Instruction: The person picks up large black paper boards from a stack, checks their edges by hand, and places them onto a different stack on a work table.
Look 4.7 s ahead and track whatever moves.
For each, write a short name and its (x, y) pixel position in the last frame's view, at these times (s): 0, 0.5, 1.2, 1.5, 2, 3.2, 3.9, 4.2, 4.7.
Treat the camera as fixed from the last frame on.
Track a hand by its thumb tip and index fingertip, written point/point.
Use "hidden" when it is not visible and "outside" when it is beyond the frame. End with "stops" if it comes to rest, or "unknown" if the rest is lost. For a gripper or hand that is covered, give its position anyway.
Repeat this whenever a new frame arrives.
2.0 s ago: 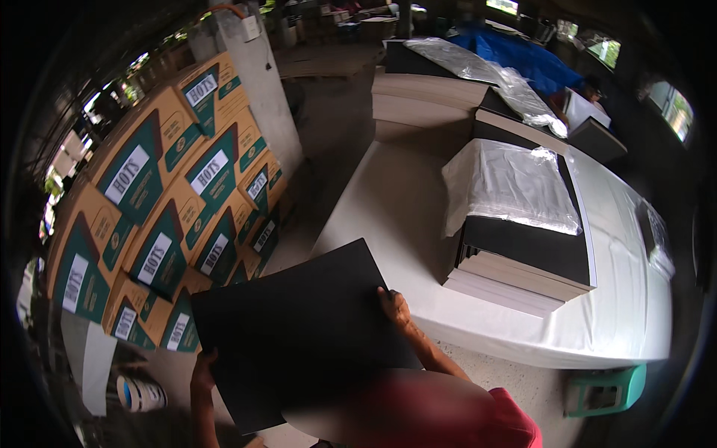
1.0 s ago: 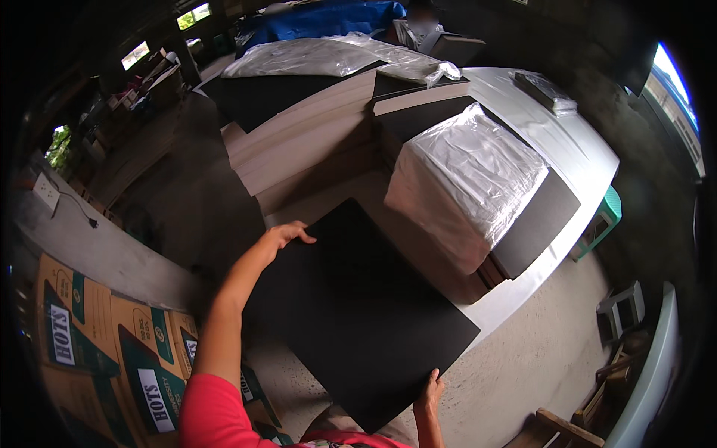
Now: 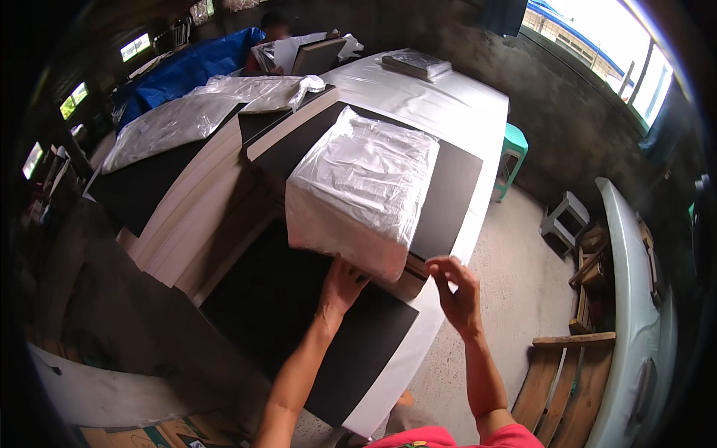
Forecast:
pack of clear plastic bags: (361, 190) (356, 192) (438, 222) (464, 146) (467, 166) (490, 189) stops
bundle of black paper boards: (445, 202) (445, 202) (445, 202) (445, 202) (445, 202) (422, 176) (414, 249) (421, 242) (402, 266)
left hand: (332, 256)/(347, 251) (327, 262)/(333, 253) (341, 256)/(342, 247) (406, 131)/(406, 132) (488, 176)/(481, 141) (326, 210)/(314, 222) (338, 287)/(314, 278) (297, 200)/(298, 198) (296, 276)/(293, 276)
right hand: (432, 265)/(430, 263) (394, 147)/(409, 135) (502, 171)/(490, 156) (519, 139)/(518, 131) (491, 191)/(493, 191) (485, 181)/(484, 194) (520, 245)/(512, 244) (536, 253)/(531, 250) (539, 285)/(544, 262)

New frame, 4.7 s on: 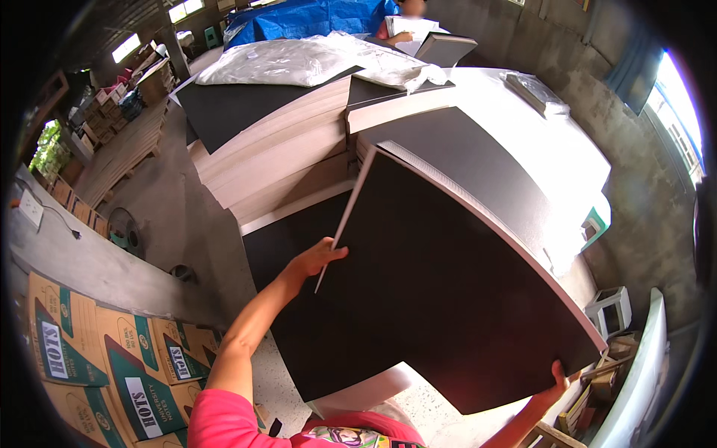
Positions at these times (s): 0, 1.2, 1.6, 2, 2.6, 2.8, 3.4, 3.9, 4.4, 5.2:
bundle of black paper boards: (308, 314) (308, 314) (308, 314) (308, 314) (370, 333) (389, 345) (379, 342) (382, 347) (394, 359) (363, 380)
bundle of black paper boards: (448, 286) (328, 299) (323, 294) (326, 295) (340, 326) (371, 350) (367, 349) (372, 346) (375, 353) (391, 314)
left hand: (347, 249)/(344, 247) (312, 195)/(306, 200) (305, 198)/(306, 186) (307, 198)/(299, 201) (298, 224)/(298, 230) (321, 255)/(323, 255) (341, 255)/(350, 251) (348, 249)/(360, 254) (349, 278)/(356, 276) (289, 163)/(323, 132)
right hand: (557, 366)/(572, 345) (414, 349)/(400, 352) (398, 356)/(403, 359) (415, 353)/(395, 357) (432, 373)/(429, 374) (462, 397)/(449, 396) (462, 405)/(451, 396) (462, 402)/(451, 390) (461, 405)/(462, 402) outside/(520, 435)

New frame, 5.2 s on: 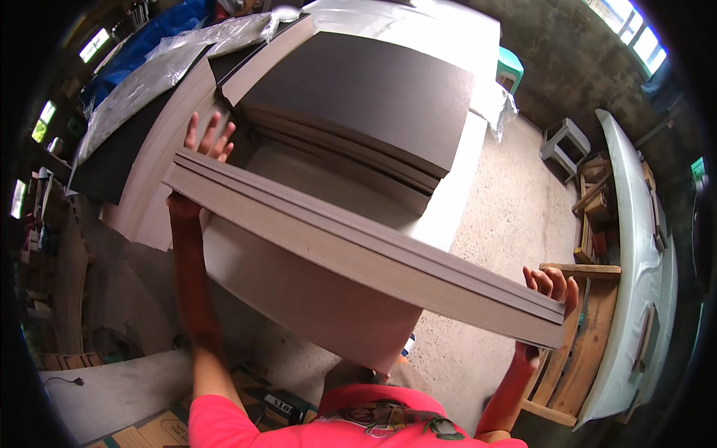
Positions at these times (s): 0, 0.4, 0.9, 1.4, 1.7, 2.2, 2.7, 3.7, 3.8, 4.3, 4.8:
bundle of black paper boards: (358, 260) (374, 235) (419, 287) (412, 243) (450, 253) (474, 254) (481, 253) (480, 259) (477, 263) (497, 279) (478, 282)
bundle of black paper boards: (367, 237) (390, 212) (427, 262) (453, 234) (483, 239) (492, 234) (495, 232) (495, 237) (493, 241) (512, 253) (494, 254)
left hand: (189, 156)/(206, 114) (174, 145)/(167, 104) (446, 223)/(448, 177) (497, 226)/(494, 209) (494, 230)/(489, 217) (490, 222)/(484, 210) (487, 219)/(483, 208) (488, 225)/(486, 207) (488, 225)/(488, 205) unknown
right hand: (530, 352)/(562, 272) (533, 319)/(542, 269) (498, 336)/(529, 294) (511, 324)/(538, 281) (558, 291)/(534, 269) (543, 275)/(533, 258) (541, 269)/(536, 252) (530, 264)/(538, 256) (528, 264)/(539, 260) (537, 279)/(539, 262) (533, 274)/(539, 262)

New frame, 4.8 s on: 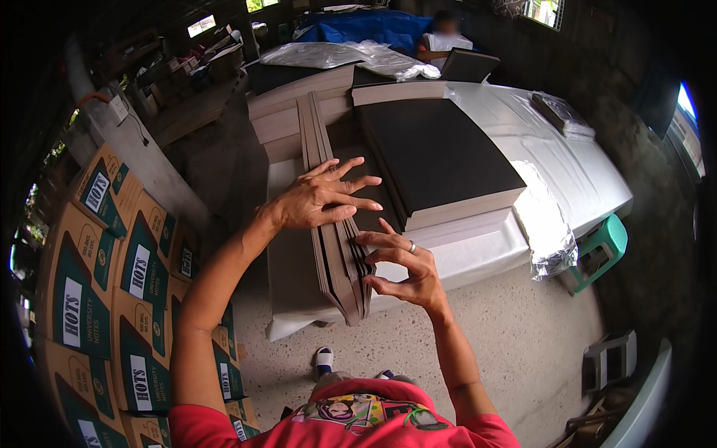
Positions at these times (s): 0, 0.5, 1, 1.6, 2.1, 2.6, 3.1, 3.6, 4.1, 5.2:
bundle of black paper boards: (319, 224) (315, 225) (314, 226) (312, 226) (311, 228) (311, 229) (309, 228) (308, 229) (305, 230) (301, 231)
right hand: (366, 280)/(368, 263) (358, 289)/(360, 266) (357, 287)/(359, 266) (356, 283)/(358, 266) (354, 290)/(359, 273) (350, 287)/(358, 272) (350, 286)/(357, 272) (350, 285)/(354, 272) (354, 287)/(334, 272) (349, 287)/(336, 273)

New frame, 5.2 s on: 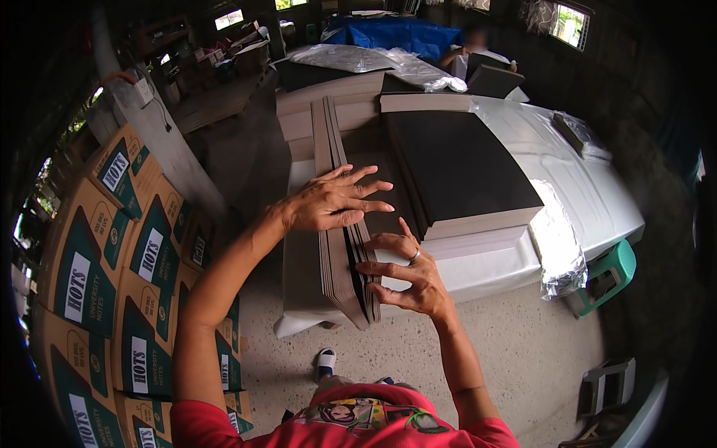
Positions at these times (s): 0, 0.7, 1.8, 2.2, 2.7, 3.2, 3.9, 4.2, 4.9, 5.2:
right hand: (369, 289)/(359, 274) (365, 292)/(362, 272) (360, 299)/(362, 272) (360, 299)/(362, 273) (363, 304)/(363, 281) (359, 300)/(362, 278) (356, 306)/(362, 278) (357, 301)/(363, 278) stops

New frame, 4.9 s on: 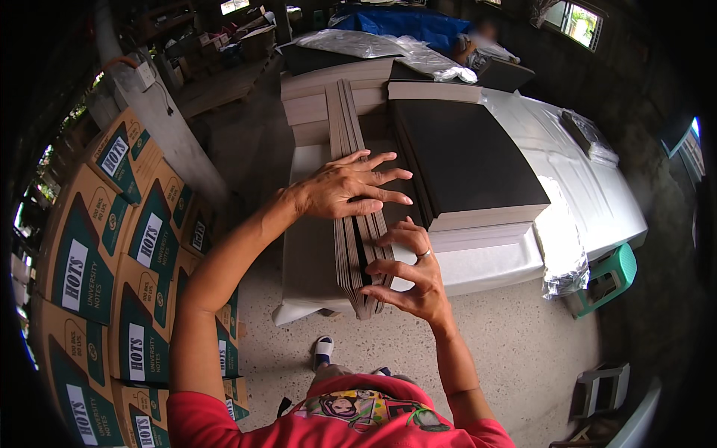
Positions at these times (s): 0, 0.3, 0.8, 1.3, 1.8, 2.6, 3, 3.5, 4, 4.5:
bundle of black paper boards: (341, 222) (340, 221) (337, 221) (326, 222) (303, 220) (321, 273) (327, 260) stops
bundle of black paper boards: (365, 207) (365, 207) (361, 204) (357, 197) (357, 187) (402, 181) (417, 183) (400, 179) (394, 190) (391, 233)
right hand: (363, 294)/(371, 272) (366, 291)/(371, 272) (364, 296)/(362, 277) (355, 283)/(360, 271) (358, 267)/(391, 240) (449, 221)/(472, 210) (449, 258)/(480, 252) (423, 303)/(459, 309) (440, 281)/(505, 271) (438, 296)/(448, 291)

